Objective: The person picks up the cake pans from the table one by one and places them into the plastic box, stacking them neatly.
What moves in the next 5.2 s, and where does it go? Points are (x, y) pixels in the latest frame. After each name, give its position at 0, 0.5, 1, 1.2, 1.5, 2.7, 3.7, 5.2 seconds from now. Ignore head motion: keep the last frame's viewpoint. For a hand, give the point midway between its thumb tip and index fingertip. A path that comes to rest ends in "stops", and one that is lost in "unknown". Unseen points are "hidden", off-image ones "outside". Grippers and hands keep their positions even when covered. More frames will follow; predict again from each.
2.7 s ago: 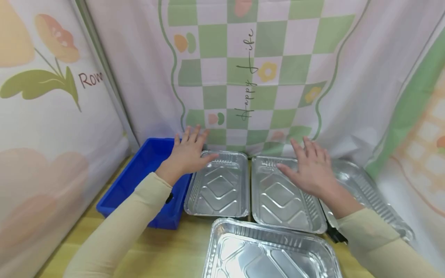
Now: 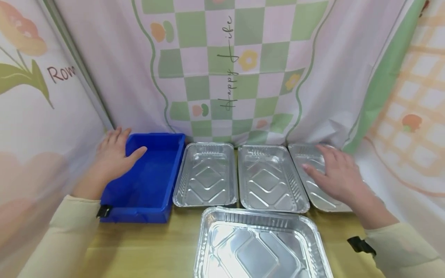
aluminum foil cake pan: (259, 252) (259, 252) (259, 252) (259, 252) (259, 252) (259, 252) (261, 254) (248, 233)
left hand: (147, 138) (126, 147) (115, 157) (111, 160) (105, 167) (98, 191) (103, 197) (103, 196)
right hand: (321, 154) (326, 168) (325, 177) (324, 182) (321, 197) (315, 219) (317, 219) (311, 204)

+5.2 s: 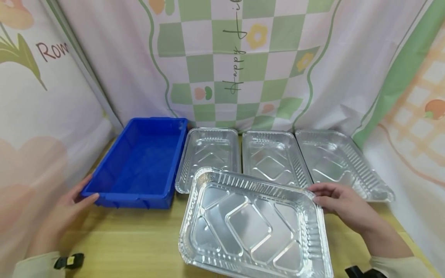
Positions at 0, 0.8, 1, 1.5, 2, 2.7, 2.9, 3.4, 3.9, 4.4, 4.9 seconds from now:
aluminum foil cake pan: (253, 225) (243, 192) (240, 188) (232, 179) (222, 171) (209, 163) (203, 162) (194, 159) (184, 154) (170, 154) (163, 152)
right hand: (319, 195) (314, 180) (311, 178) (303, 173) (294, 170) (277, 167) (272, 167) (261, 167) (250, 165) (236, 164) (224, 165)

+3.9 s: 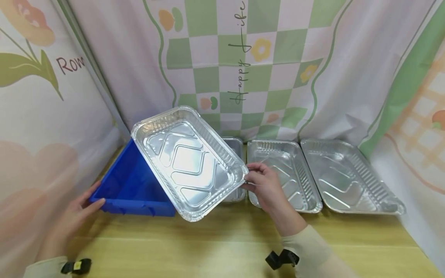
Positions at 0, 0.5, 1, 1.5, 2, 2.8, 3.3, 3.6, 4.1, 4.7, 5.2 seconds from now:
aluminum foil cake pan: (189, 161) (176, 161) (169, 159) (163, 156) (157, 158) (155, 155) (155, 156) (152, 159) (149, 161) (151, 167) (152, 170)
right hand: (254, 173) (240, 172) (229, 172) (219, 172) (207, 174) (196, 174) (189, 174) (183, 174) (177, 176) (172, 182) (173, 185)

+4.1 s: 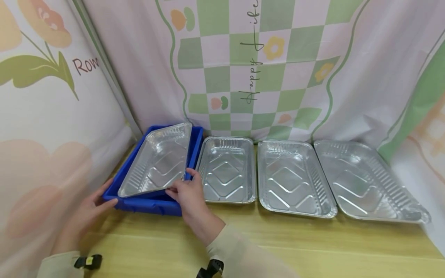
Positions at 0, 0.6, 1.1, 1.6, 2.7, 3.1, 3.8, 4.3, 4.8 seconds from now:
aluminum foil cake pan: (159, 161) (161, 167) stops
right hand: (187, 176) (182, 181) (182, 185) (191, 182) (241, 176) (260, 171) (289, 168) (317, 175) (345, 181)

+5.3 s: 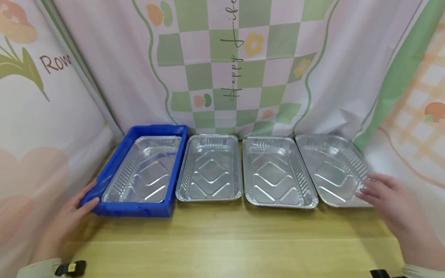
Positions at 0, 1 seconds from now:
right hand: (373, 180) (398, 201)

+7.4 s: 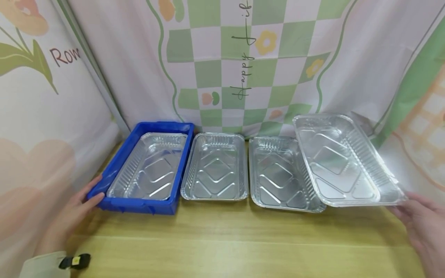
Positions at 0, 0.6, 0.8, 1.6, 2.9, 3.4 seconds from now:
aluminum foil cake pan: (343, 161) (334, 160) (331, 160) (324, 161) (302, 163) (294, 163)
right hand: (404, 196) (395, 195) (393, 194) (386, 196) (360, 193) (351, 192)

